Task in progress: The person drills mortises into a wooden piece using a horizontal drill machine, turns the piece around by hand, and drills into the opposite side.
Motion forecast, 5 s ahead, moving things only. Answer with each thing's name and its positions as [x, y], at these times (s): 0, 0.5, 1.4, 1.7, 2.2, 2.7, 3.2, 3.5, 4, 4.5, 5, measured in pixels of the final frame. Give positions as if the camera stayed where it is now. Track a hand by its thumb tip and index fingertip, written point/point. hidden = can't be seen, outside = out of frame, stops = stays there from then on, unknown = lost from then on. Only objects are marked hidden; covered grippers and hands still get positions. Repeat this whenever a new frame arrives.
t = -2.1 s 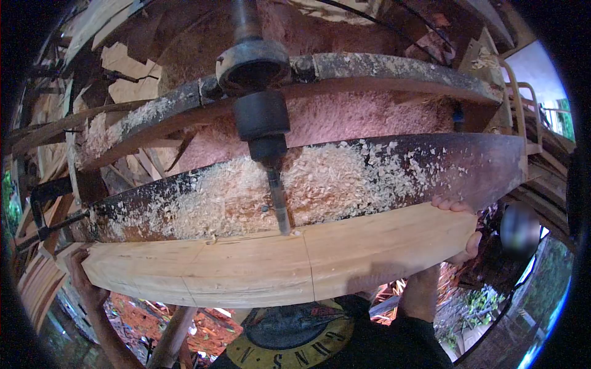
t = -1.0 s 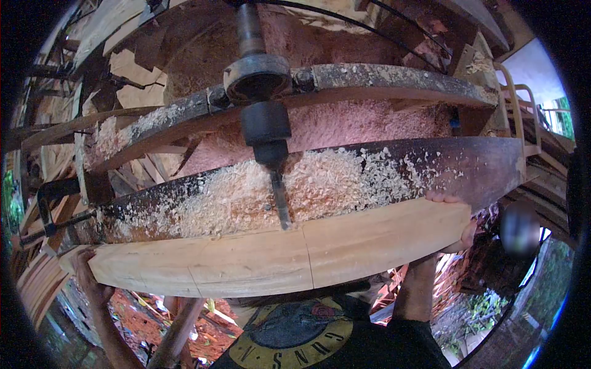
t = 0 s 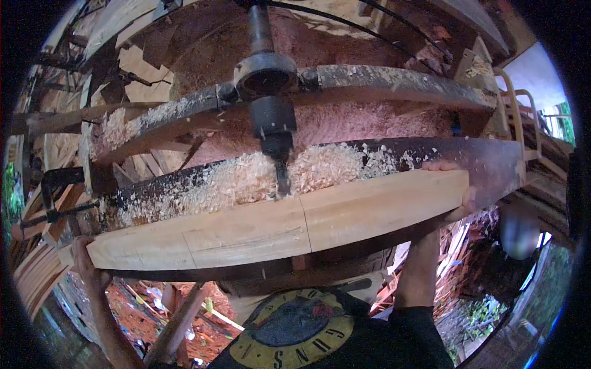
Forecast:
thick wooden piece with an orange face: [280, 229] [283, 262] [284, 248] [284, 247] [286, 240] [283, 229] [289, 264] [286, 256] [287, 249] [286, 245] [283, 227]
long pale wooden plank: [66, 254] [67, 273] [82, 224] [79, 225] [65, 249] [65, 272] [72, 257] [79, 231] [82, 223] [79, 222] [71, 234]
left hand: [108, 253]/[90, 242] [112, 261]/[93, 249] [114, 257]/[95, 241] [115, 253]/[95, 240] [113, 257]/[93, 241] [109, 255]/[91, 242] [116, 260]/[97, 247] [118, 260]/[98, 244] [118, 258]/[97, 239] [121, 257]/[96, 239] [116, 251]/[95, 237]
right hand: [471, 196]/[446, 167] [469, 239]/[449, 211] [477, 229]/[454, 201] [476, 224]/[453, 198] [477, 209]/[451, 181] [473, 193]/[445, 169] [475, 239]/[455, 211] [476, 235]/[456, 207] [479, 229]/[457, 203] [481, 222]/[459, 196] [484, 201]/[457, 167]

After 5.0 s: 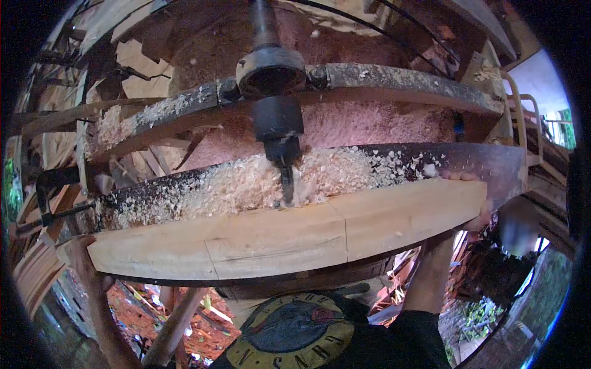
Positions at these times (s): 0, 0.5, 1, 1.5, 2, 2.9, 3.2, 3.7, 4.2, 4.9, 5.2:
thick wooden piece with an orange face: [289, 240] [296, 261] [294, 269] [295, 263] [294, 257] [298, 267] [301, 265] [301, 260] [288, 241] [302, 260] [301, 255]
long pale wooden plank: [64, 251] [66, 268] [75, 242] [76, 240] [72, 234] [72, 253] [74, 249] [74, 243] [66, 234] [76, 244] [79, 237]
left hand: [113, 255]/[91, 241] [111, 257]/[91, 243] [120, 262]/[96, 246] [117, 263]/[95, 243] [122, 264]/[95, 243] [121, 261]/[97, 246] [122, 263]/[97, 246] [123, 265]/[98, 247] [112, 255]/[92, 242] [125, 263]/[100, 246] [126, 264]/[99, 245]
right hand: [490, 212]/[466, 176] [484, 232]/[466, 204] [485, 248]/[467, 219] [488, 240]/[469, 213] [490, 234]/[470, 205] [487, 238]/[470, 213] [490, 239]/[471, 213] [492, 233]/[473, 206] [492, 213]/[471, 183] [493, 234]/[473, 206] [494, 225]/[472, 194]

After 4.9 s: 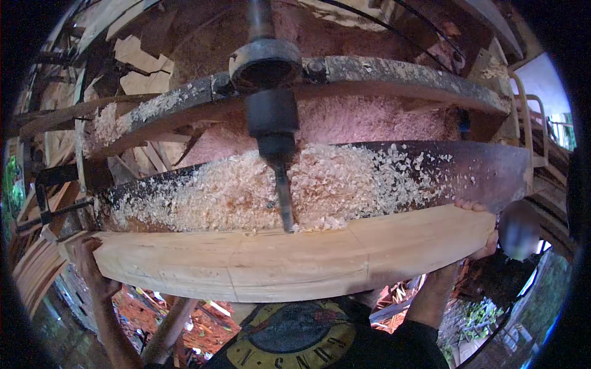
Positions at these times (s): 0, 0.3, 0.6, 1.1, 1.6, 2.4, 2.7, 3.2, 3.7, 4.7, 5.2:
thick wooden piece with an orange face: [295, 264] [294, 259] [292, 252] [292, 240] [290, 263] [292, 265] [293, 264] [287, 237] [286, 265] [288, 253] [283, 248]
long pale wooden plank: [67, 245] [70, 238] [69, 234] [66, 236] [61, 256] [72, 236] [71, 235] [65, 234] [71, 230] [74, 226] [71, 234]
right hand: [497, 239]/[479, 209] [499, 230]/[477, 197] [501, 223]/[478, 189] [503, 202]/[479, 171] [497, 233]/[480, 206] [498, 243]/[480, 214] [500, 240]/[482, 211] [504, 218]/[481, 184] [498, 237]/[481, 206] [502, 225]/[483, 192] [505, 210]/[485, 179]

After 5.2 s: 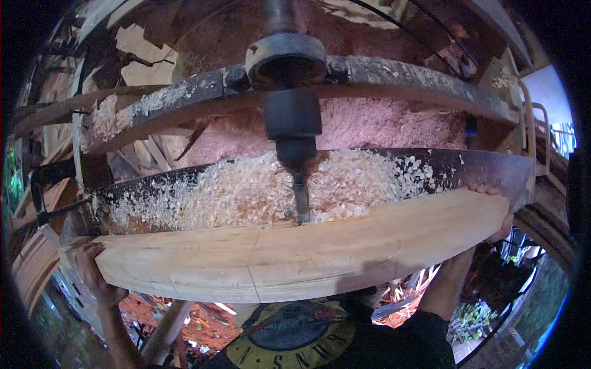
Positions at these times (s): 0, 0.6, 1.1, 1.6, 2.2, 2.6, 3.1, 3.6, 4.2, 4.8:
thick wooden piece with an orange face: [303, 260] [301, 251] [304, 281] [311, 278] [314, 274] [308, 252] [311, 276] [311, 252] [309, 260] [308, 249]
long pale wooden plank: [69, 250] [65, 254] [64, 277] [68, 262] [67, 258] [62, 259] [64, 259] [62, 248] [69, 264] [72, 261]
left hand: [122, 266]/[100, 248] [125, 266]/[98, 249] [128, 268]/[100, 252] [129, 267]/[102, 249] [117, 262]/[102, 247] [123, 261]/[97, 244] [119, 261]/[102, 245] [123, 259]/[96, 240] [137, 276]/[106, 255] [130, 271]/[104, 253]
right hand: [511, 222]/[494, 192] [512, 208]/[490, 177] [505, 245]/[490, 217] [503, 248]/[491, 220] [508, 244]/[493, 214] [509, 220]/[493, 187] [507, 247]/[493, 216] [509, 223]/[493, 190] [513, 222]/[496, 184] [514, 205]/[495, 172]

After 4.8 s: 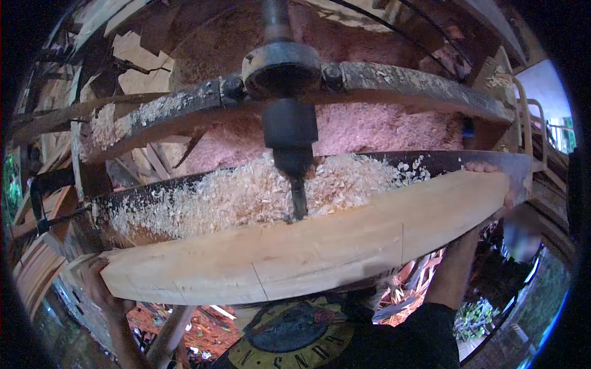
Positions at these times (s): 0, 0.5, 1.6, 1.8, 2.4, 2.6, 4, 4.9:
thick wooden piece with an orange face: [307, 254] [307, 273] [304, 291] [304, 290] [305, 284] [305, 280] [252, 283] [69, 192]
long pale wooden plank: [76, 268] [69, 258] [77, 244] [77, 243] [76, 245] [78, 248] [73, 307] [69, 283]
left hand: [131, 278]/[105, 261] [136, 277]/[106, 258] [124, 268]/[102, 252] [123, 268]/[102, 252] [122, 265]/[102, 251] [121, 264]/[100, 250] [142, 305]/[105, 287] [45, 238]/[30, 241]
right hand: [511, 203]/[491, 171] [504, 242]/[490, 218] [501, 254]/[487, 227] [502, 254]/[490, 226] [504, 246]/[491, 217] [505, 246]/[492, 218] [488, 260]/[484, 236] [109, 335]/[117, 325]

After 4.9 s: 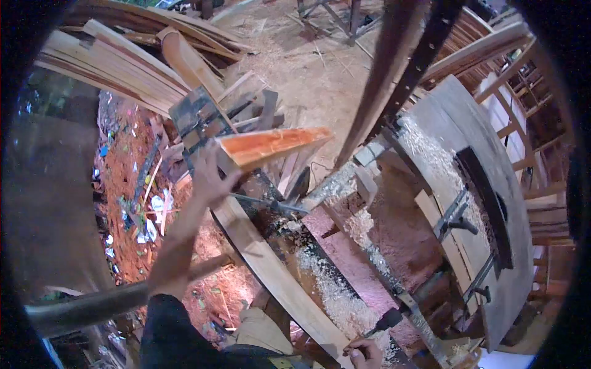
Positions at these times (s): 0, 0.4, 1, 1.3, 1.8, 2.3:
thick wooden piece with an orange face: [263, 149] [249, 130] stops
long pale wooden plank: [277, 277] [260, 252] [268, 266] stops
left hand: [238, 173]/[218, 143] [208, 137]/[197, 113] [302, 155]/[303, 152] [310, 165]/[311, 162] stops
right hand: [350, 349]/[350, 346] [322, 325]/[322, 324] [320, 337]/[319, 340] [317, 341]/[314, 345] [309, 336]/[305, 343] [309, 336]/[306, 341]

